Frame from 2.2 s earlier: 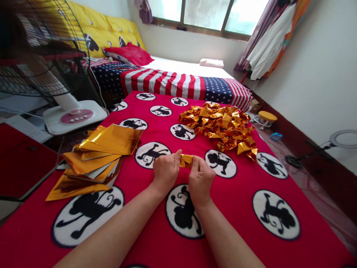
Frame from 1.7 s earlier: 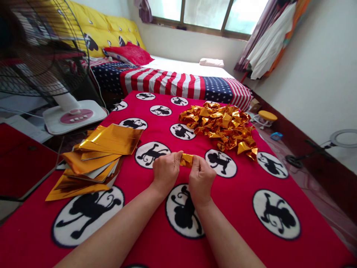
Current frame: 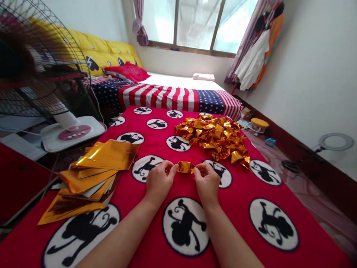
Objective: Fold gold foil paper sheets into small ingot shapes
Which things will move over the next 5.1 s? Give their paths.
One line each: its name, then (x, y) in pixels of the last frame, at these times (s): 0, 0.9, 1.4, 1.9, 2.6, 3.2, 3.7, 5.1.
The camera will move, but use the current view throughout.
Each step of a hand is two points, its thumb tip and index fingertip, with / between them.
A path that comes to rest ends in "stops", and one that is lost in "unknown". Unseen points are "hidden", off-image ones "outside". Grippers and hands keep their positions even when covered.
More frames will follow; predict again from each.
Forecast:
gold foil sheet with white back: (111, 155) (111, 155) (118, 153) (121, 154) (128, 155) (128, 155) (160, 150) (175, 169)
left hand: (176, 166)/(173, 171) (170, 163)/(171, 165) (135, 154)/(118, 149) (132, 154)/(127, 150) (133, 153)/(126, 146) (134, 154)/(129, 154) (159, 151)/(158, 153) (169, 163)/(165, 156)
right hand: (196, 167)/(196, 169) (181, 165)/(181, 160) (178, 170)/(177, 166) (178, 170)/(175, 169) (178, 171)/(175, 169) (178, 171)/(175, 169) (176, 168)/(173, 162) (188, 165)/(184, 160)

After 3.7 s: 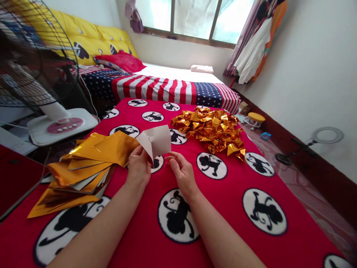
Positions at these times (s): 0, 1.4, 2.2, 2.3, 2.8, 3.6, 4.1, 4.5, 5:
gold foil sheet with white back: (155, 141) (170, 161) (175, 162) (175, 162) (176, 156) (177, 152) (174, 150) (172, 153) (176, 157)
left hand: (154, 143)/(153, 145) (164, 155)/(161, 149) (167, 162)/(167, 152) (166, 162)/(169, 158) (168, 159)/(167, 163) (171, 159)/(172, 155) (172, 160)/(171, 159) (170, 158)/(160, 141) (169, 157)/(168, 157)
right hand: (171, 160)/(169, 154) (184, 158)/(180, 152) (181, 163)/(178, 160) (180, 164)/(177, 161) (182, 158)/(185, 162) (182, 156)/(186, 148) (178, 159)/(177, 159) (178, 158)/(181, 156) (181, 156)/(180, 155)

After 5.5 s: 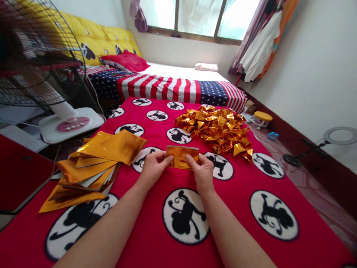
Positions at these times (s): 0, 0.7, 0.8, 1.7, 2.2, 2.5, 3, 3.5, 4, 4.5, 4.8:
left hand: (177, 158)/(176, 157) (173, 154)/(173, 157) (173, 154)/(172, 158) (172, 154)/(171, 161) (173, 154)/(173, 161) (175, 155)/(173, 162) (172, 154)/(170, 163) (169, 155)/(167, 164) (170, 157)/(167, 164) (170, 157)/(166, 163) (173, 155)/(166, 165)
right hand: (187, 156)/(186, 156) (193, 154)/(192, 162) (193, 154)/(193, 162) (194, 154)/(192, 159) (195, 154)/(194, 162) (195, 154)/(195, 161) (196, 153)/(194, 161) (190, 154)/(191, 164) (191, 154)/(191, 165) (188, 157)/(191, 166) (193, 152)/(193, 161)

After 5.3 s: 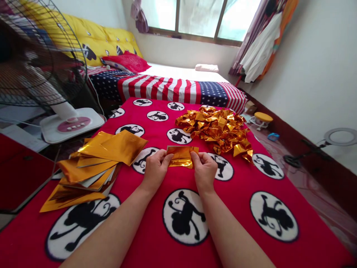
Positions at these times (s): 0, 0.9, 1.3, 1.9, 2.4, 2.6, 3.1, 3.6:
gold foil sheet with white back: (182, 156) (183, 153) (183, 149) (183, 150) (181, 152) (195, 148) (195, 148) (186, 150)
left hand: (172, 154)/(169, 162) (171, 153)/(169, 162) (169, 150)/(167, 151) (173, 152)/(170, 165) (166, 149)/(166, 160) (154, 144)/(156, 154) (161, 146)/(162, 142) (161, 150)/(172, 148)
right hand: (193, 152)/(193, 159) (184, 155)/(186, 161) (190, 153)/(190, 162) (191, 154)/(193, 163) (190, 155)/(192, 164) (200, 152)/(201, 160) (201, 151)/(203, 158) (193, 154)/(196, 164)

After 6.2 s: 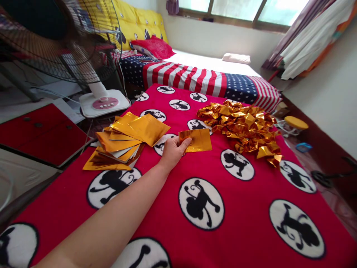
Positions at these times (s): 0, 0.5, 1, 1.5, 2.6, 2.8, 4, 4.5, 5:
gold foil sheet with white back: (195, 140) (195, 140) (195, 141) (202, 141) (205, 143) (203, 148) (202, 140) (199, 140) (199, 145)
left hand: (191, 139)/(185, 148) (191, 139)/(185, 148) (191, 139)/(184, 149) (187, 135)/(184, 148) (190, 143)/(189, 129) (188, 149)/(201, 147) (193, 144)/(185, 129) (190, 143)/(183, 131) (192, 150)/(195, 151)

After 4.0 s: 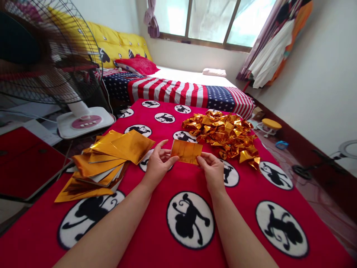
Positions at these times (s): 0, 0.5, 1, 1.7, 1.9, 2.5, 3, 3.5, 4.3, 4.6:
gold foil sheet with white back: (186, 152) (184, 152) (185, 157) (184, 157) (181, 157) (179, 156) (175, 156) (184, 158) (185, 160) (184, 171)
left hand: (178, 158)/(170, 143) (176, 156)/(168, 145) (179, 163)/(182, 164) (178, 163)/(181, 164) (179, 164)/(181, 164) (209, 148)/(204, 137) (202, 153)/(197, 138) (172, 151)/(171, 142) (174, 161)/(178, 165) (169, 178)/(176, 183)
right hand: (199, 156)/(198, 154) (187, 159)/(190, 165) (199, 151)/(205, 152) (179, 152)/(183, 137) (183, 155)/(187, 140) unknown

